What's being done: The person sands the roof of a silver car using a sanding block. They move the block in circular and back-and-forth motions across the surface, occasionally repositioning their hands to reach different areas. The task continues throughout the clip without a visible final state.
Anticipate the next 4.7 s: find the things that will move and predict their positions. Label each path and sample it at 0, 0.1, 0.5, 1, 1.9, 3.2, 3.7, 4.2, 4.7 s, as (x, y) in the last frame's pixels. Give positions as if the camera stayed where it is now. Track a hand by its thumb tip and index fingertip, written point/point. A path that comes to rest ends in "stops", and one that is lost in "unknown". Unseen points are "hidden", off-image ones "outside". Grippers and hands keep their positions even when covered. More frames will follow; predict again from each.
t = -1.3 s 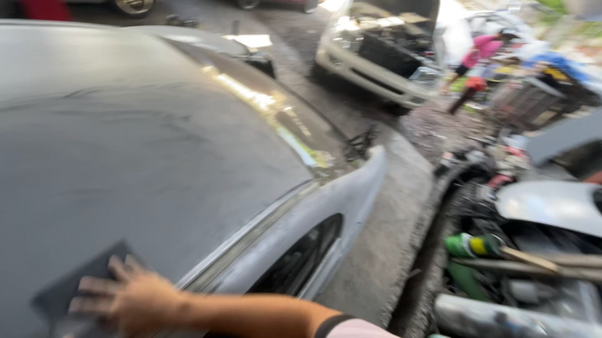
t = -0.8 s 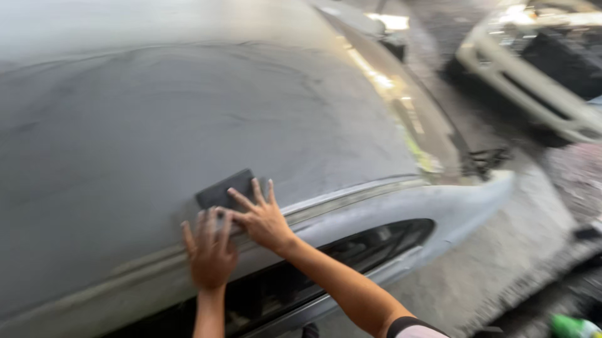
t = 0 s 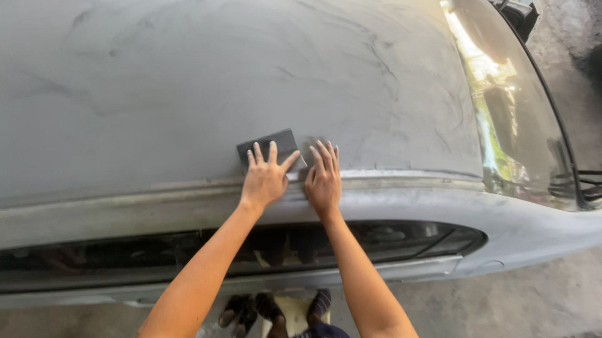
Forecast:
black sanding block: (269, 154) (231, 130) (268, 137) (248, 122) (185, 67) (303, 96) (266, 91) (255, 124) (236, 160)
left hand: (274, 171)/(288, 147) (247, 151)/(255, 130) (273, 161)/(277, 139) (257, 142)/(260, 121) (208, 83)/(211, 73) (303, 116)/(311, 102) (270, 108)/(275, 95) (264, 143)/(267, 127) (253, 176)/(253, 160)

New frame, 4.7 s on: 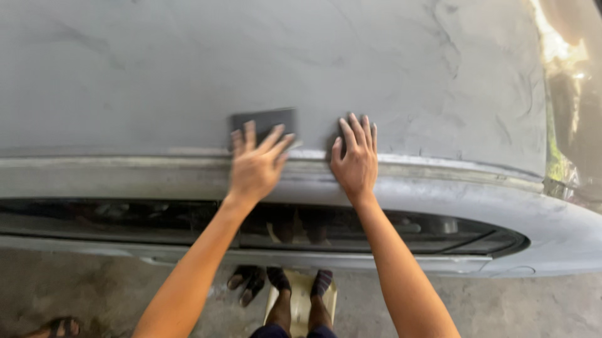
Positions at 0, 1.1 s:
black sanding block: (263, 130) (246, 86)
left hand: (280, 149)/(281, 132) (265, 111)/(267, 92)
right hand: (342, 139)/(345, 119) (308, 94)/(307, 67)

